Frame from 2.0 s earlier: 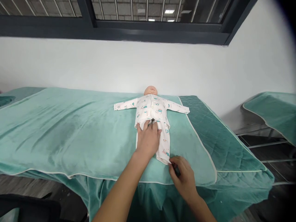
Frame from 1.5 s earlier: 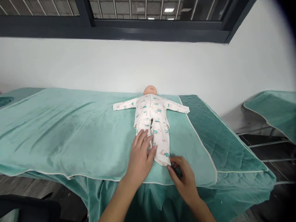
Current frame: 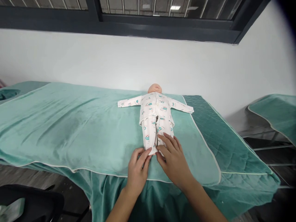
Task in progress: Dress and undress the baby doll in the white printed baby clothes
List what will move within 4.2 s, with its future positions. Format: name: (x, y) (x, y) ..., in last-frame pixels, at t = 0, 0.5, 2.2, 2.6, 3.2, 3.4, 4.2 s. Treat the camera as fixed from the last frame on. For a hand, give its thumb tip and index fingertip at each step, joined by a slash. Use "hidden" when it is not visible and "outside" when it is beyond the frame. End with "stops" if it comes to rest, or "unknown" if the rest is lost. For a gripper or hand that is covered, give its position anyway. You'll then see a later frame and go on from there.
left hand: (148, 158)/(152, 148) (145, 161)/(149, 153) (148, 103)/(143, 103) (147, 101)/(144, 102) (134, 102)/(132, 101) (132, 103)/(130, 102) (131, 103)/(129, 101)
right hand: (159, 152)/(156, 151) (160, 160)/(154, 158) (168, 104)/(165, 110) (170, 102)/(167, 106) (181, 105)/(182, 104) (183, 106)/(185, 106) (184, 108)/(187, 106)

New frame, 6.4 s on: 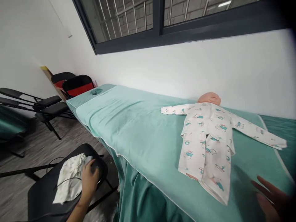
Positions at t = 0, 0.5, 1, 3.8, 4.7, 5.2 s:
cream baby garment: (70, 178) (74, 177) (109, 177) outside stops
left hand: (99, 166)/(96, 160) (78, 167)/(68, 169) (106, 174)/(98, 166) outside (209, 101)/(212, 100) (209, 102)/(212, 100)

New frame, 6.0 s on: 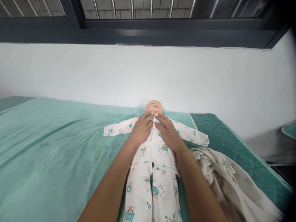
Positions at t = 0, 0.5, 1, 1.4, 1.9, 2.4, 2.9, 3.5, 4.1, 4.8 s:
left hand: (150, 120)/(156, 115) (151, 121)/(157, 116) (151, 120)/(157, 117) (151, 127)/(155, 124) (152, 128)/(156, 125) (152, 128)/(156, 125) (151, 128)/(156, 125) (150, 129)/(159, 128) (154, 129)/(155, 127) (155, 130)/(154, 126)
right hand: (156, 122)/(154, 117) (157, 122)/(159, 114) (161, 120)/(160, 115) (162, 132)/(158, 128) (161, 131)/(156, 129) (161, 131)/(155, 128) (160, 133)/(155, 128) (160, 132)/(156, 123) (160, 132)/(156, 125) (161, 133)/(158, 130)

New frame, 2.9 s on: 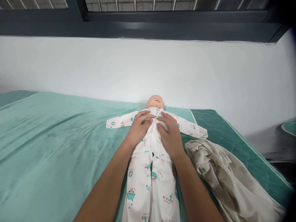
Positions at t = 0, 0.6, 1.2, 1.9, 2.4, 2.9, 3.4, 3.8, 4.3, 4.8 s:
left hand: (152, 120)/(157, 118) (150, 121)/(159, 120) (155, 121)/(156, 119) (156, 122)/(155, 118) (154, 127)/(153, 129) (155, 133)/(154, 134) (154, 132)/(154, 134) (154, 134)/(153, 134) (156, 132)/(153, 132) (138, 117)/(136, 119)

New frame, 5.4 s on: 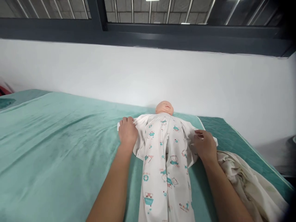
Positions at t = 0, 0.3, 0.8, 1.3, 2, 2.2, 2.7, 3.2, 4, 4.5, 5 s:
baby doll: (164, 129) (164, 129) (164, 129) (164, 129) (164, 129) (165, 129) (175, 129) (168, 131) (165, 127) (165, 127) (160, 124)
white printed baby shirt: (165, 137) (163, 137) (165, 136) (165, 137) (161, 138) (161, 138) (150, 141) (148, 141) (170, 137) (187, 140) (192, 141)
left hand: (133, 123)/(135, 121) (147, 125)/(152, 118) (137, 125)/(144, 117) (135, 125)/(140, 117) (135, 125)/(141, 118) (134, 125)/(140, 117) (130, 127)/(135, 121) (134, 127)/(136, 116) (133, 125)/(135, 116) (182, 122)/(183, 121) (184, 128)/(184, 127)
right hand: (195, 135)/(194, 131) (181, 124)/(178, 119) (188, 123)/(185, 125) (188, 121)/(186, 121) (142, 126)/(141, 118) (144, 125)/(143, 119) (156, 116)/(154, 115) (147, 122)/(144, 117) (190, 127)/(186, 121) (191, 125)/(188, 124) (192, 124)/(188, 124)

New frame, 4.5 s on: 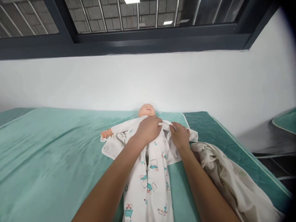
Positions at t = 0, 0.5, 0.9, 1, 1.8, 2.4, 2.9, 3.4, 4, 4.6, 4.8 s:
baby doll: (147, 131) (145, 128) (142, 126) (139, 126) (133, 127) (134, 128) (139, 129) stops
white printed baby shirt: (164, 142) (168, 144) (170, 143) (169, 143) (167, 141) (167, 141) (147, 142) stops
white printed baby pants: (148, 176) (148, 176) (148, 176) (148, 176) (148, 176) (148, 176) (148, 176) (138, 168) (138, 176) (139, 190) (139, 196)
left hand: (160, 126)/(162, 124) (167, 129)/(168, 127) (164, 123)/(165, 121) (162, 121)/(162, 118) (154, 121)/(153, 117) (158, 125)/(156, 121) (165, 126)/(163, 122) (134, 134)/(132, 122) (129, 138)/(133, 137) (132, 139)/(132, 142) (133, 143)/(131, 147)
right hand: (172, 126)/(171, 124) (173, 125)/(171, 124) (179, 123)/(175, 123) (179, 123)/(176, 123) (181, 123)/(180, 121) (180, 123)/(179, 121) (188, 127)/(190, 118) (147, 134)/(147, 122) (154, 136)/(148, 133) (142, 144)/(147, 141) (141, 147)/(147, 145)

